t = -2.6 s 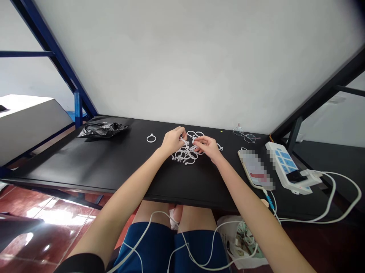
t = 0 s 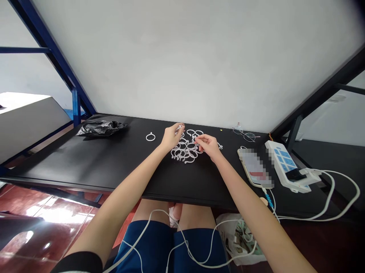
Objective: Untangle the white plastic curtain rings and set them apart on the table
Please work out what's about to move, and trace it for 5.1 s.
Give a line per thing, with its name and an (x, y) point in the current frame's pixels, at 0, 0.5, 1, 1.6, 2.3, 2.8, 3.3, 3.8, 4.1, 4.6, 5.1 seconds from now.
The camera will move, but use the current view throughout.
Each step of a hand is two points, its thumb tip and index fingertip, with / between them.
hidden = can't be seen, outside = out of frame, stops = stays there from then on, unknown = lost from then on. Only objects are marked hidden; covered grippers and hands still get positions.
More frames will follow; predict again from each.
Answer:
white plastic curtain ring: (180, 129) (180, 129) (181, 132) (180, 131) (181, 133) (180, 133) (181, 134) (185, 135) (189, 137) stops
left hand: (185, 127)/(185, 127) (186, 128)/(184, 129) (188, 131)/(182, 131) (186, 129)/(183, 132) (187, 132)/(185, 130) (186, 130)/(186, 131) (188, 132)/(188, 133) (193, 137)/(189, 137) (195, 139)/(190, 137) (197, 139)/(193, 138) (196, 137)/(193, 136)
right hand: (195, 139)/(196, 140) (195, 139)/(196, 140) (195, 139)/(196, 140) (195, 139)/(196, 140) (195, 139)/(196, 141) (195, 139)/(196, 140) (196, 138)/(197, 140) (196, 137)/(198, 139) (195, 137)/(196, 139) (190, 145)/(191, 139) (190, 144)/(189, 138)

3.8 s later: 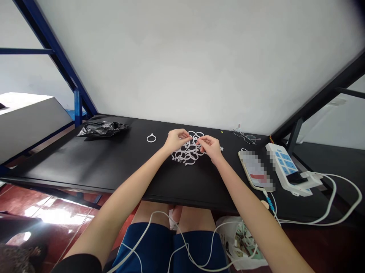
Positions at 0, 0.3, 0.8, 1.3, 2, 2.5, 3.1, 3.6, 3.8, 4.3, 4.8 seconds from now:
white plastic curtain ring: (186, 136) (190, 138) (192, 139) (192, 140) (193, 140) (192, 140) (192, 140) (193, 140) (193, 140) (192, 140) (181, 134)
left hand: (194, 139)/(190, 139) (196, 141)/(191, 139) (198, 141)/(194, 140) (198, 139)/(194, 138) (198, 140)/(196, 139) (198, 141)/(196, 140) (198, 140)/(195, 140) (198, 141)/(195, 140) (198, 140)/(195, 140) (198, 140)/(196, 140) (186, 131)/(185, 131)
right hand: (197, 139)/(198, 141) (196, 139)/(197, 141) (191, 147)/(192, 141) (191, 146)/(190, 140) (191, 147)/(191, 139) (191, 148)/(190, 140) (191, 148)/(189, 140) (191, 147)/(190, 140) (191, 147)/(190, 140) (191, 147)/(191, 139) (195, 139)/(193, 138)

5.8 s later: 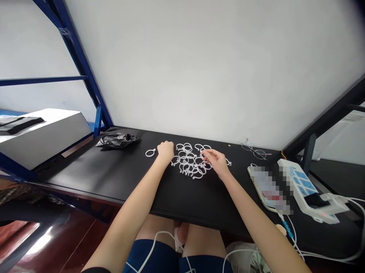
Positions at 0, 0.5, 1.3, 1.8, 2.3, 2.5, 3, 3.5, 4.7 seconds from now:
white plastic curtain ring: (165, 147) (155, 147) stops
white plastic curtain ring: (175, 160) (175, 160) (175, 160) (180, 159) (186, 150) (192, 152) (196, 155) (198, 156) (194, 153)
left hand: (168, 152)/(171, 149) (167, 151)/(165, 147) (176, 154)/(176, 151) (178, 159)/(182, 160) (183, 149)/(184, 154) (190, 152)/(191, 157) (193, 153)/(197, 154) (197, 153)/(201, 155) (201, 147)/(196, 154)
right hand: (205, 152)/(202, 152) (204, 152)/(203, 152) (205, 152)/(203, 153) (204, 152)/(203, 153) (205, 151)/(204, 153) (204, 152)/(203, 155) (195, 162)/(208, 166) (198, 160)/(205, 169) (197, 161)/(196, 166)

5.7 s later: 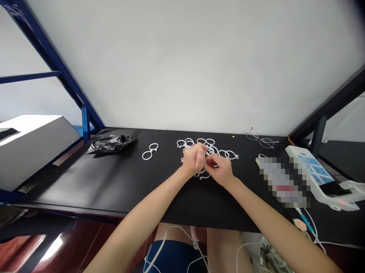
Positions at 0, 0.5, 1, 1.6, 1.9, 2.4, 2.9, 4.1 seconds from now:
left hand: (202, 149)/(208, 153) (197, 147)/(205, 149) (201, 146)/(203, 148) (194, 147)/(202, 151) (197, 148)/(204, 151) stops
right hand: (202, 161)/(207, 165) (202, 160)/(205, 164) (204, 159)/(201, 158) (204, 161)/(203, 159) (205, 161)/(202, 159) (204, 161)/(201, 157) (205, 161)/(200, 159) (204, 161)/(202, 160)

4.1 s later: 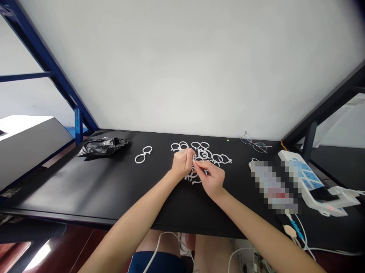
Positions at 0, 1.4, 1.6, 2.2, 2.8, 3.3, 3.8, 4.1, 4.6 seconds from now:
white plastic curtain ring: (193, 159) (172, 144) (156, 140) (146, 147) stops
left hand: (190, 151)/(195, 159) (168, 136)/(174, 145) (156, 133)/(159, 142) (150, 145)/(150, 145) (157, 140)/(159, 139) (171, 148)/(175, 143) (173, 151)/(176, 152) (172, 147)/(175, 149) (177, 147)/(176, 148)
right hand: (196, 165)/(194, 165) (208, 158)/(205, 159) (208, 158)/(206, 159) (210, 157)/(208, 158) (216, 151)/(214, 154) (219, 149)/(216, 154) (226, 147)/(223, 150) stops

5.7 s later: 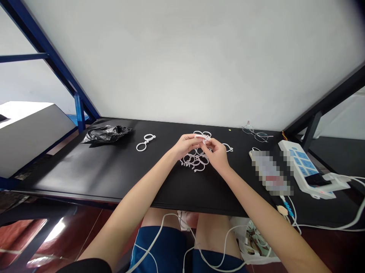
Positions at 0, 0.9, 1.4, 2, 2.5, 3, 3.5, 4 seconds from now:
white plastic curtain ring: (200, 137) (184, 131) (192, 140) (201, 144) (200, 148) (201, 149) stops
left hand: (202, 139)/(205, 138) (186, 136)/(187, 128) (193, 145)/(197, 139) (205, 142)/(206, 143) (201, 140)/(206, 150) (202, 145)/(206, 150) (205, 149)/(201, 154) (206, 151)/(203, 154)
right hand: (201, 144)/(203, 144) (200, 146)/(209, 155) (203, 147)/(201, 139) (205, 146)/(206, 146) (202, 153)/(202, 150) (200, 154)/(199, 153) (200, 155)/(201, 155) (201, 153)/(202, 157)

